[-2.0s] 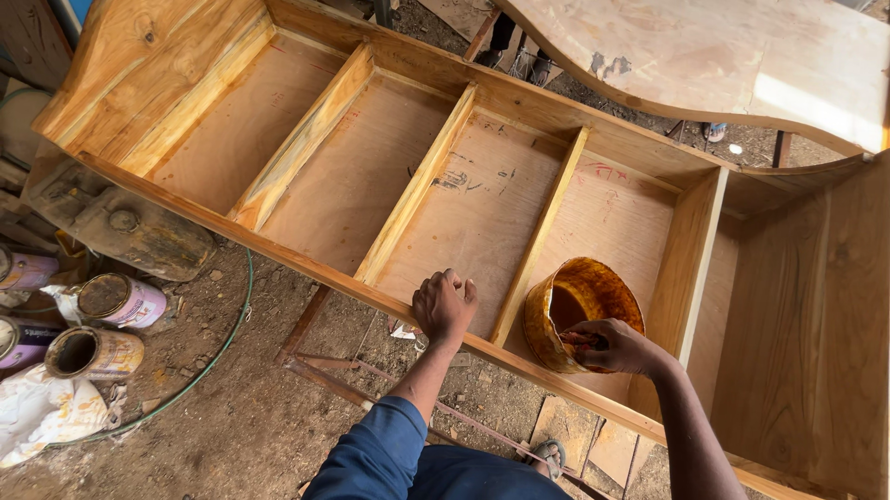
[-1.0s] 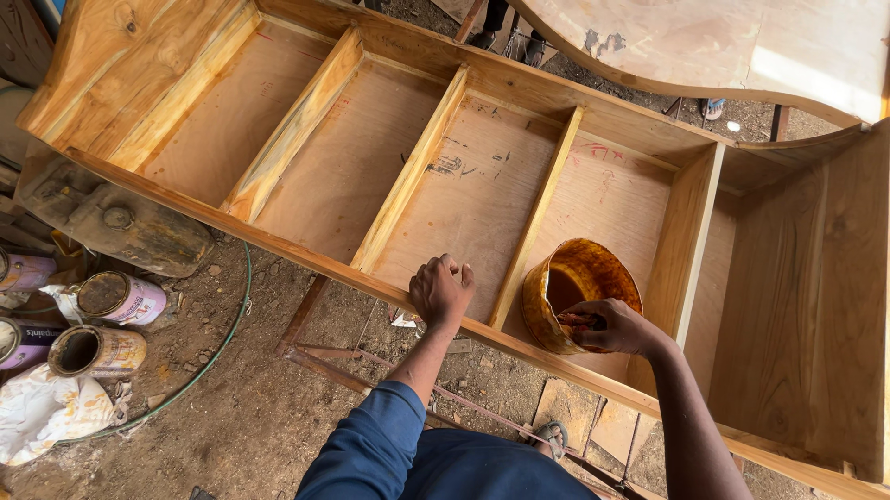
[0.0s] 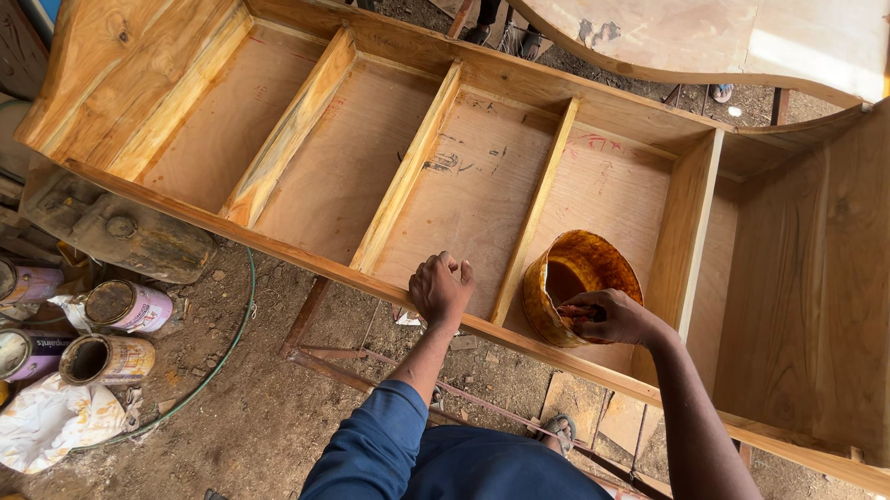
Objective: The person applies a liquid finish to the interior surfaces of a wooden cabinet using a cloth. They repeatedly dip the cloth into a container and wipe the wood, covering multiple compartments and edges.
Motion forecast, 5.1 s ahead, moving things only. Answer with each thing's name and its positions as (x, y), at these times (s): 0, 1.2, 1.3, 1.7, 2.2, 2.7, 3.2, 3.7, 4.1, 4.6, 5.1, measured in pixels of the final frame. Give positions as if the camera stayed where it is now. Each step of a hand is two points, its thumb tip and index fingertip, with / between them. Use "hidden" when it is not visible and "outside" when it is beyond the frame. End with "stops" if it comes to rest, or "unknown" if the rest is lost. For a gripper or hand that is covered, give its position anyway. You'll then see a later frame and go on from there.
stained crumpled cloth: (578, 315) (561, 286) (555, 285) (562, 278) (553, 292) (558, 293) (607, 284) (619, 287) (618, 280) (570, 284) (553, 281)
left hand: (464, 265)/(453, 271) (457, 270)/(445, 278) (458, 273)/(445, 280) (450, 280)/(441, 283) (445, 288)/(442, 289) (451, 284)/(444, 286) stops
right hand: (580, 328)/(563, 304) (566, 285)/(565, 295) (565, 293)/(563, 295) (560, 298)/(557, 279) (552, 305)/(561, 300) (555, 302)/(555, 282) (605, 290)/(601, 276) (634, 282)/(614, 265) (613, 285)/(610, 266) (566, 289)/(567, 271) (546, 293)/(555, 281)

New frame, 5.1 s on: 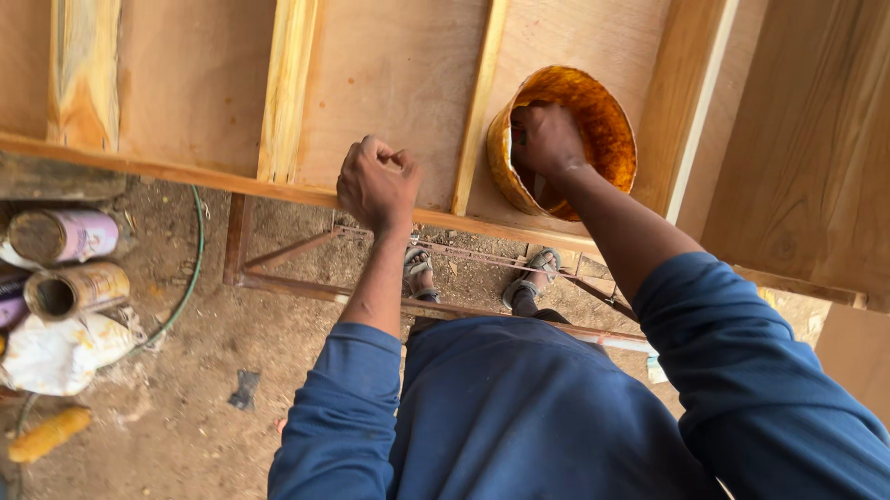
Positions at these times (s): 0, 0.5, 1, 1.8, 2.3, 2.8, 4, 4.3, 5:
stained crumpled cloth: (521, 125) (510, 126) (505, 123) (568, 135) (628, 145) (619, 135) (740, 225) (691, 240) (679, 221)
right hand: (514, 143)/(524, 124) (507, 144)/(512, 120) (508, 137)/(512, 125) (564, 145)/(567, 123) (634, 145)/(634, 120) (613, 151)/(624, 127) (737, 231)/(749, 213) (692, 245)/(701, 227) (673, 215)/(680, 212)

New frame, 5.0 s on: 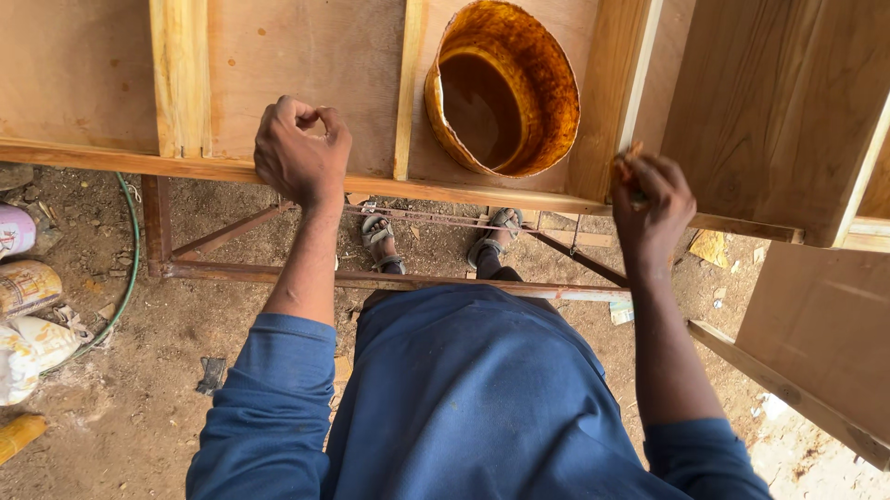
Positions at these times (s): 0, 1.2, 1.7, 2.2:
stained crumpled cloth: (629, 168) hidden hidden outside
left hand: (316, 114)/(312, 123) (296, 140)/(294, 145) (305, 138)/(301, 143) (310, 125)/(306, 131)

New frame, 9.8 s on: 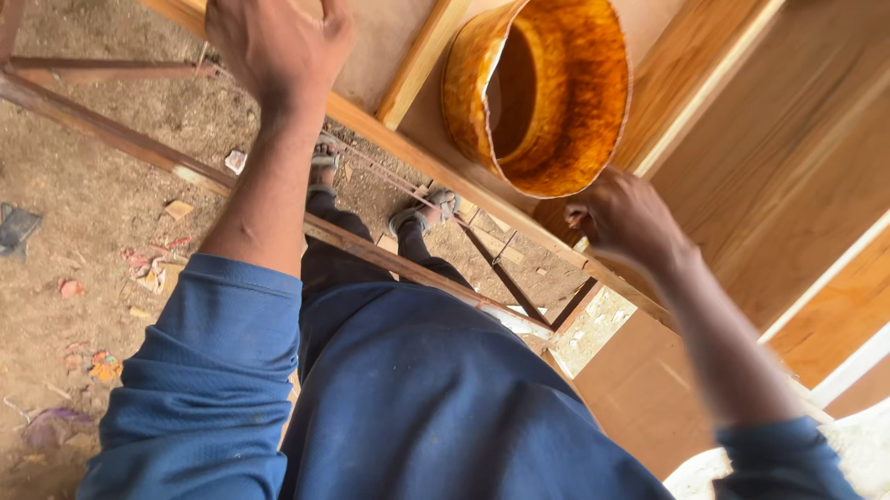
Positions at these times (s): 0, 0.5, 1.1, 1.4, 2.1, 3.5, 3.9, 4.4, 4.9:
stained crumpled cloth: (580, 218) (679, 116) (653, 182) (633, 220) (579, 247) (567, 240) (568, 236) (577, 244) (587, 243)
right hand: (585, 208)/(575, 208) (697, 104)/(694, 99) (680, 170)/(673, 160) (674, 219)/(644, 199) (564, 258)/(573, 227) (531, 251)/(565, 234) (549, 245)/(574, 225) (564, 257)/(585, 226) (606, 257)/(615, 225)

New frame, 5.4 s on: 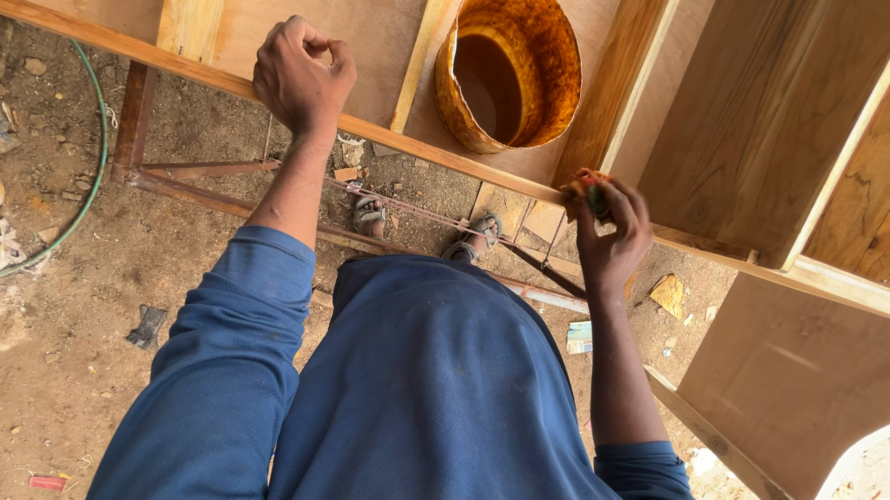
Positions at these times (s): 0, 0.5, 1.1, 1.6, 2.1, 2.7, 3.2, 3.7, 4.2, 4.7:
stained crumpled cloth: (588, 193) (587, 192) (587, 190) (587, 189) (592, 189) (625, 168) (521, 81) (478, 53) (463, 73) (496, 65)
left hand: (326, 44)/(318, 46) (326, 41)/(320, 47) (325, 38)/(319, 43) (327, 40)/(320, 44) (327, 42)/(319, 47) (332, 43)/(322, 49) (327, 49)/(321, 57) stops
right hand: (584, 198)/(603, 184) (554, 245)/(593, 186) (578, 215)/(591, 186) (568, 212)/(590, 178) (585, 204)/(596, 177) (640, 188)/(616, 154) (530, 102)/(512, 63) (492, 59)/(489, 68) (474, 87)/(476, 68) (499, 87)/(503, 42)

